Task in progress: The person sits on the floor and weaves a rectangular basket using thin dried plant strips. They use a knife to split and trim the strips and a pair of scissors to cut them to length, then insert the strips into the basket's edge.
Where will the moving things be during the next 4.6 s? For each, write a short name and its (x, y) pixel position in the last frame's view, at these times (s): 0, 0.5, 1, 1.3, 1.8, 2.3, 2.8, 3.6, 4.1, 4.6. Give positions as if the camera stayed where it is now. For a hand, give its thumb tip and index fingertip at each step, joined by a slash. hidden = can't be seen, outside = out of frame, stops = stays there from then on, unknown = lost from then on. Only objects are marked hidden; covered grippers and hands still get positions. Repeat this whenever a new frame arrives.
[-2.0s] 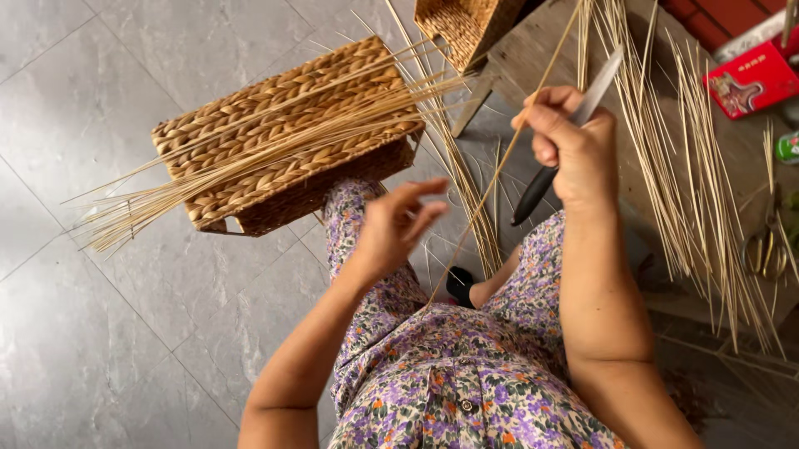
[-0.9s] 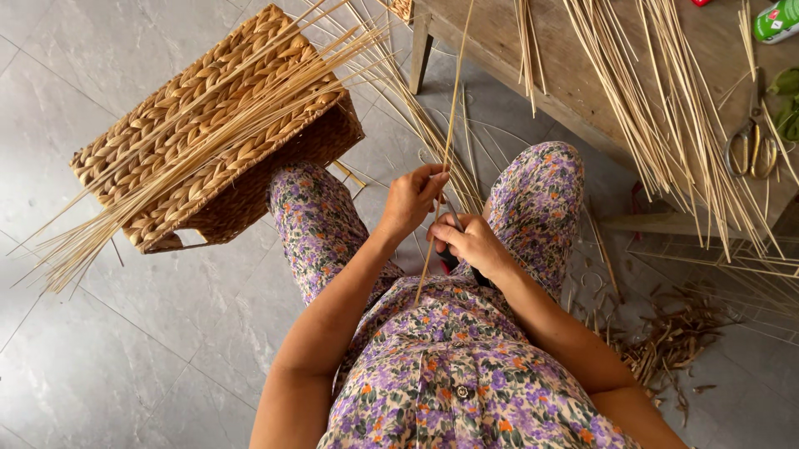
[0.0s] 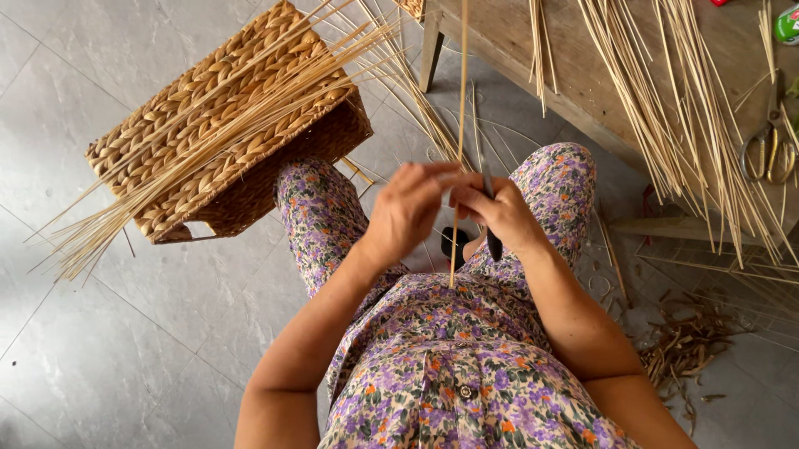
black-handled knife: (492, 218) (494, 266) (508, 235) (503, 246) (505, 253) (501, 253) (498, 247) (496, 245) (500, 243) (483, 254)
thin dried plant strip: (462, 143) (449, 139) (452, 205) (462, 203) (470, 199) (473, 196) (475, 188) (481, 178) (477, 181) (461, 170)
left hand: (439, 195)/(464, 172) (460, 265)/(479, 253) (458, 213)/(463, 179) (468, 208)/(469, 170) (475, 214)/(471, 183) (468, 211)/(474, 177) (467, 204)/(473, 174) (470, 195)/(470, 174) (468, 194)/(471, 180) (467, 169)/(459, 160)
right hand: (459, 195)/(456, 207) (453, 230)/(457, 241) (507, 192)/(484, 168) (509, 209)/(485, 170) (506, 217)/(483, 181) (501, 219)/(479, 185) (500, 212)/(480, 178) (498, 193)/(482, 166) (494, 192)/(480, 173) (460, 203)/(450, 186)

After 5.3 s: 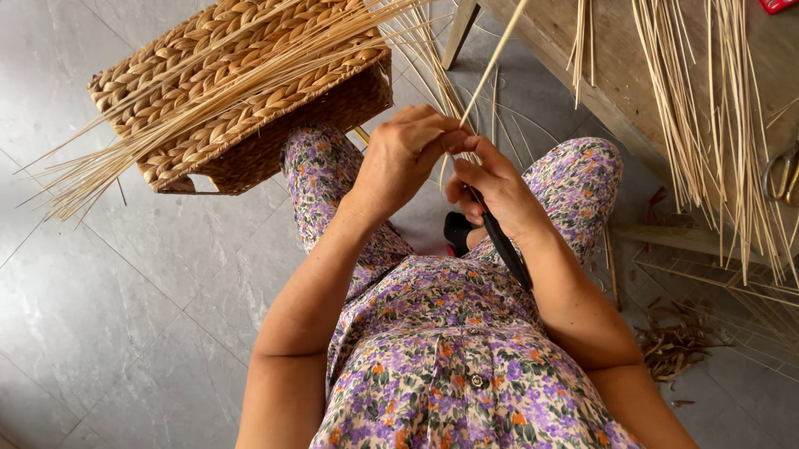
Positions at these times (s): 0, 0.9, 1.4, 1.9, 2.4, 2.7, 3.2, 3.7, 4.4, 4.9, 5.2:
black-handled knife: (489, 222) (507, 203) (472, 163) (525, 159) (587, 137) (571, 128) (513, 210) (498, 209) (500, 192) (477, 191) (492, 198)
thin dried plant strip: (466, 118) (324, 69) (403, 113) (514, 85) (567, 102) (553, 82) (510, 78) (548, 100) (566, 95) (574, 59) (566, 60)
left hand: (460, 137)/(465, 126) (242, 18)/(255, 6) (315, 68)/(312, 37) (418, 132)/(417, 101) (464, 160)/(458, 130) (502, 176)/(514, 164) (454, 191)/(463, 165) (460, 200)/(460, 186) (461, 180)/(457, 165) (450, 194)/(452, 189) (452, 201)/(455, 196)
right hand: (462, 165)/(457, 157) (502, 156)/(493, 161) (440, 153)/(444, 153) (507, 130)/(500, 122) (567, 104)/(563, 96) (552, 96)/(541, 87) (499, 193)/(487, 135) (477, 204)/(469, 171) (481, 183)/(473, 152) (469, 196)/(466, 174) (479, 191)/(474, 174)

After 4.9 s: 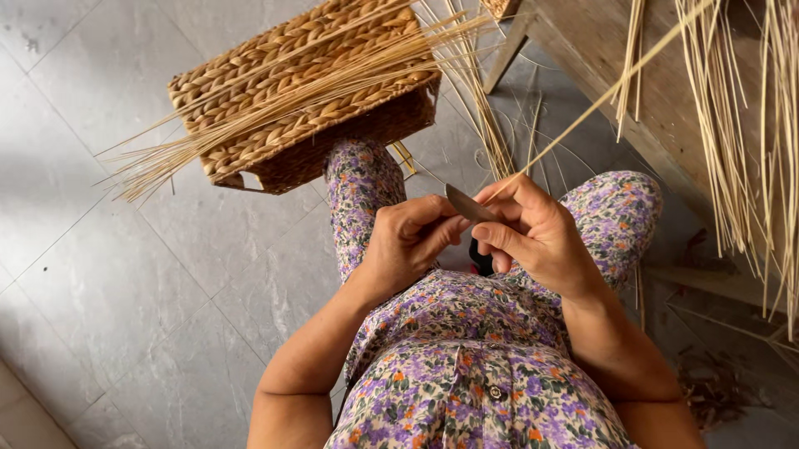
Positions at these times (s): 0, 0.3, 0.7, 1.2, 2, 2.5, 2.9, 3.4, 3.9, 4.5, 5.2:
black-handled knife: (489, 222) (504, 230) (509, 233) (498, 238) (546, 214) (510, 227) (525, 224) (540, 226) (512, 230) (510, 229) (534, 218)
thin dried plant strip: (593, 109) (585, 108) (592, 113) (606, 128) (601, 137) (593, 131) (586, 128) (570, 124) (593, 129) (596, 140) (566, 141)
left hand: (463, 222)/(466, 218) (464, 230)/(468, 225) (465, 233)/(468, 223) (464, 230)/(469, 225) (441, 255)/(447, 248) (473, 226)/(477, 217) (448, 243)/(452, 237) (465, 223)/(477, 217) (472, 225)/(480, 209) (476, 220)/(479, 207) (463, 237)/(475, 217)
right hand: (482, 226)/(481, 205) (491, 223)/(488, 205) (489, 227)/(489, 203) (480, 237)/(479, 215) (531, 196)/(531, 177) (492, 220)/(491, 205) (514, 199)/(513, 188) (522, 216)/(518, 172) (496, 226)/(498, 200) (493, 226)/(497, 197) (519, 195)/(518, 189)

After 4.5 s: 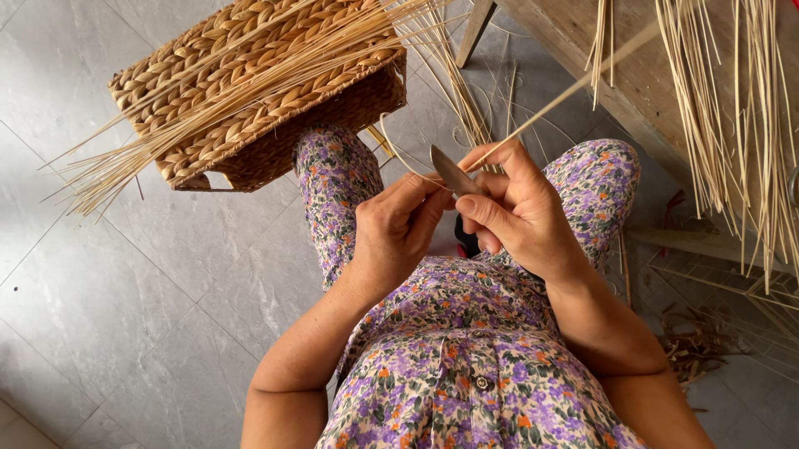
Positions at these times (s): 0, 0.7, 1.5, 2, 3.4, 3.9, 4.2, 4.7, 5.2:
black-handled knife: (481, 200) (504, 187) (488, 209) (489, 196) (668, 151) (503, 190) (542, 174) (507, 160) (484, 195)
thin dried plant strip: (562, 97) (531, 101) (573, 97) (541, 93) (453, 81) (514, 73) (518, 94) (423, 119) (471, 128)
left hand: (445, 194)/(447, 180) (434, 213)/(444, 191) (431, 198)/(437, 178) (427, 208)/(437, 187) (372, 184)/(392, 175) (424, 175)/(445, 174) (424, 145)/(426, 122) (443, 114)/(443, 100) (430, 170)/(436, 145)
right hand: (462, 198)/(465, 168) (487, 163)/(486, 157) (468, 198)/(464, 162) (475, 179)/(471, 156) (691, 107)/(714, 62) (491, 165)/(491, 99) (536, 140)/(531, 78) (488, 170)/(495, 103) (471, 175)/(459, 125)

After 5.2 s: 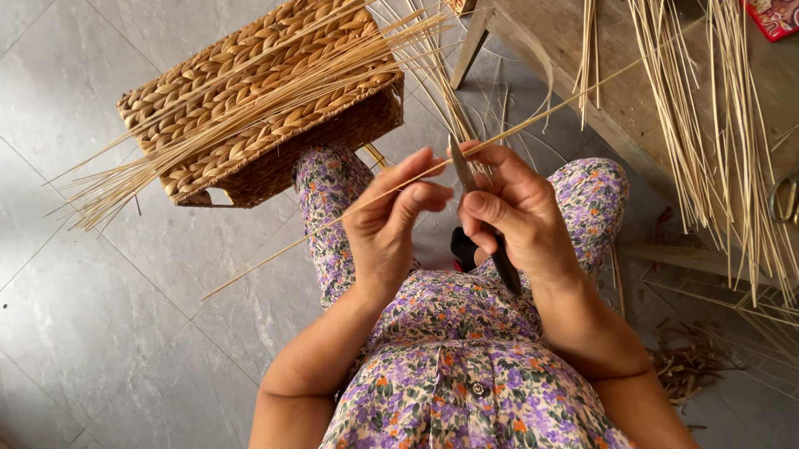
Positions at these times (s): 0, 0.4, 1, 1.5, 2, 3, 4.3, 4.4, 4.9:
black-handled knife: (482, 215) (489, 215) (477, 218) (484, 203) (487, 197) (621, 161) (550, 219) (502, 225) (551, 179)
thin dried plant strip: (468, 152) (557, 108) (521, 107) (522, 117) (505, 108) (456, 134) (478, 99) (480, 98) (491, 98)
left hand: (430, 190)/(436, 168) (418, 200)/(418, 176) (435, 210)/(441, 213) (430, 223)/(440, 226) (424, 212)/(434, 212) (380, 210)/(390, 208) (387, 216)/(401, 220) stops
right hand: (469, 196)/(457, 149) (473, 203)/(458, 163) (455, 218)/(457, 190) (467, 204)/(469, 178) (465, 203)/(495, 127) (616, 103)/(624, 71) (560, 177)/(538, 119) (503, 205)/(469, 150) (563, 130)/(559, 91)

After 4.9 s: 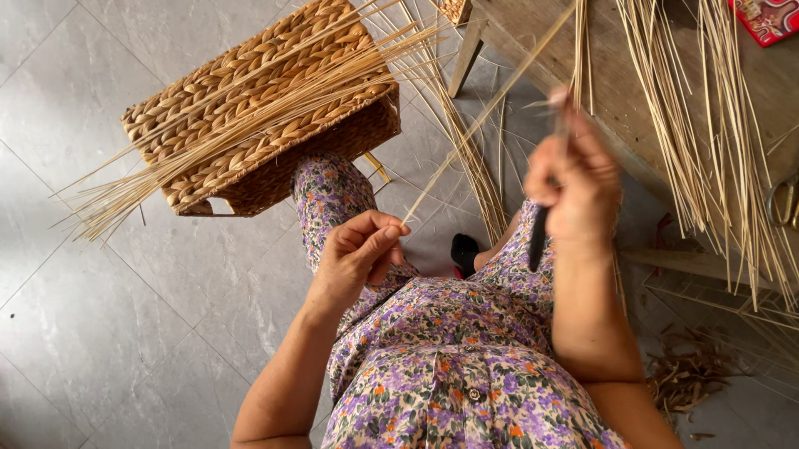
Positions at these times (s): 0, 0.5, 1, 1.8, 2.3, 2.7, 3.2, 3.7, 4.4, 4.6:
black-handled knife: (549, 187) (524, 240) (515, 252) (503, 258) (497, 261) (494, 262) (485, 239) (630, 202) (485, 210) (488, 205)
thin dried plant strip: (489, 109) (368, 103) (312, 95) hidden hidden hidden hidden hidden hidden hidden
thin dried plant strip: hidden hidden (241, 89) (257, 87) (234, 89) (195, 81) (187, 156) (521, 165) (466, 179) (453, 173)
left hand: (390, 227)/(402, 233) (284, 195)/(286, 189) (223, 137)/(222, 133) (223, 109)/(216, 111) (197, 96)/(194, 101) (182, 95)/(184, 94) (202, 111)/(204, 104) (458, 181)/(462, 170) (487, 181)/(495, 130) (463, 173)/(469, 126)
right hand: (560, 140)/(555, 102) (504, 197)/(498, 173) (494, 214)/(484, 203) (481, 222)/(471, 213) (474, 223)/(464, 213) (471, 223)/(466, 206) (458, 201)/(449, 201) (651, 173)/(633, 159) (456, 201)/(456, 213) (468, 195)/(452, 192)

